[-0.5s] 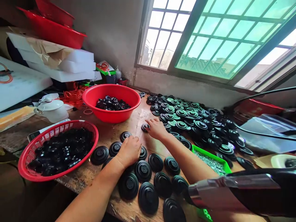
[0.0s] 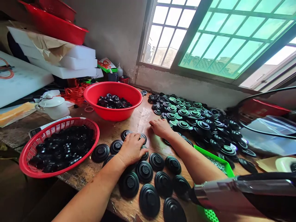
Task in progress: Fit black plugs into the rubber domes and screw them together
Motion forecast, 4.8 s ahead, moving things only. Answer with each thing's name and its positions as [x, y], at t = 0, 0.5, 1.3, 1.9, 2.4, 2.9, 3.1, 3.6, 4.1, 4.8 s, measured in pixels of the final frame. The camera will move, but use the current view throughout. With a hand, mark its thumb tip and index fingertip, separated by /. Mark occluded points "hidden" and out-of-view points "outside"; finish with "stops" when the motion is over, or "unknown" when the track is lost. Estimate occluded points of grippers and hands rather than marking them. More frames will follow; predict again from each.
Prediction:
black rubber dome: hidden [162, 124] [152, 143] stops
black rubber dome: hidden hidden hidden hidden [166, 138] [154, 139] [146, 139] [142, 136] [142, 138] hidden
black rubber dome: hidden hidden hidden hidden [159, 120] [159, 123] [159, 124] [161, 137] [151, 132] [149, 133]
left hand: [147, 150]/[145, 141] [148, 155]/[146, 144] [145, 133]/[143, 128] [148, 146]/[149, 137] [147, 150]/[145, 146] [154, 146]/[149, 133] [150, 139]/[145, 132] [146, 137]/[144, 130] [147, 150]/[147, 144] [146, 149]/[146, 145]
right hand: [150, 126]/[148, 123] [160, 126]/[162, 122] [150, 139]/[150, 133] [153, 131]/[153, 130] [161, 130]/[162, 128] unknown

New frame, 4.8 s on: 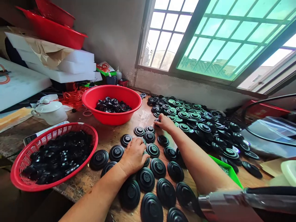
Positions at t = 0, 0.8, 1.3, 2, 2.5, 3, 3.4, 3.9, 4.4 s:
black rubber dome: [158, 121] [154, 125] [159, 131] [159, 131] [159, 131] [159, 131] [159, 131] [159, 131] hidden
black rubber dome: hidden [136, 137] [106, 137] [111, 140] stops
black rubber dome: hidden hidden hidden [170, 149] [162, 142] [164, 144] [162, 142] [153, 134] [136, 130]
black rubber dome: hidden hidden hidden [180, 153] [181, 157] [182, 143] [176, 147] [171, 138] [152, 127]
left hand: [147, 155]/[146, 151] [138, 133]/[137, 132] [119, 135]/[117, 134] [177, 148]/[172, 143] [163, 144]/[163, 141] [163, 146]/[165, 141] [162, 145]/[163, 140] [155, 136]/[153, 132] [139, 128]/[136, 128]
right hand: [154, 122]/[158, 119] [151, 122]/[153, 122] [167, 133]/[168, 130] [173, 154]/[173, 140] [177, 156]/[179, 153] [181, 145]/[179, 140] [179, 150]/[169, 140] [172, 144]/[166, 134] [153, 129]/[152, 124]

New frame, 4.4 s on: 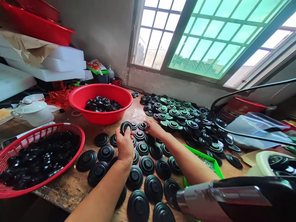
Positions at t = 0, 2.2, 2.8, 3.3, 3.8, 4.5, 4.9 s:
handful of black plugs: hidden [65, 144] [55, 131] [139, 144] [141, 148] [143, 146] [143, 145]
left hand: [128, 127]/[126, 126] [70, 158]/[70, 137] [63, 138]/[64, 130] [146, 132]/[142, 132] [148, 133]/[145, 133] [146, 136]/[148, 134] [145, 136]/[147, 134]
right hand: [144, 127]/[144, 123] outside outside unknown

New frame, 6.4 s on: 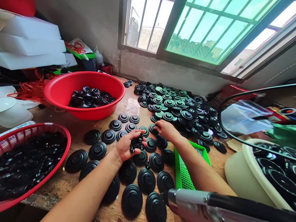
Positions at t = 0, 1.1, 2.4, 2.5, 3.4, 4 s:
handful of black plugs: [137, 144] [138, 144] [140, 146] stops
black plug: [155, 127] [149, 123] stops
black plug: hidden [170, 132] [160, 129] stops
black plug: hidden hidden hidden hidden [150, 142] [161, 140]
left hand: [141, 133]/[144, 131] [142, 134]/[146, 132] [143, 136]/[148, 135] [142, 136]/[148, 135] [151, 141]/[148, 138] [150, 139]/[144, 138]
right hand: [155, 127]/[155, 125] [170, 132]/[167, 131] [160, 129]/[159, 127] [157, 129]/[156, 125] [152, 144]/[151, 140] [161, 141]/[160, 138]

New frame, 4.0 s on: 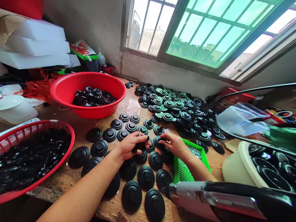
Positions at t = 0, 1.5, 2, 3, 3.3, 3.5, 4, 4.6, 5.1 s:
handful of black plugs: [140, 146] [139, 145] [133, 137] [132, 134] [132, 135] [133, 138] [133, 138] [131, 136] [126, 131]
black plug: hidden hidden hidden [135, 124] [132, 118] [136, 116] [136, 118] [139, 118] hidden
left hand: [150, 137]/[144, 137] [148, 134]/[144, 136] [134, 125]/[138, 127] [131, 121]/[136, 125] [132, 122]/[135, 125] [135, 130]/[135, 126] [135, 131]/[135, 126] [132, 130]/[133, 125] [126, 125]/[124, 121]
right hand: [160, 140]/[159, 138] [159, 138]/[163, 137] [144, 129]/[145, 127] [138, 129]/[133, 122] [134, 119]/[132, 119] [136, 115]/[134, 115] [133, 116]/[137, 116] [138, 117]/[138, 117] [127, 127]/[131, 123]

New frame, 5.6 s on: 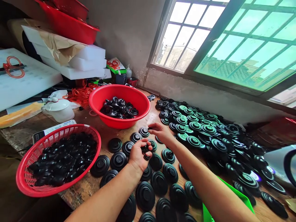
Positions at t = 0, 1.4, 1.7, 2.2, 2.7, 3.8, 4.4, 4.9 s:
handful of black plugs: [146, 150] [154, 158] [142, 148] stops
left hand: [146, 144]/[145, 139] [154, 136]/[155, 144] [138, 134]/[140, 136] [139, 135]/[142, 137] [140, 136]/[142, 138] [144, 136]/[143, 139] stops
right hand: [148, 130]/[148, 127] [152, 152]/[152, 148] [154, 141]/[155, 138] [149, 141]/[153, 141] [147, 140]/[153, 139] [150, 151]/[146, 143] [157, 158]/[155, 154] [169, 152]/[166, 151]

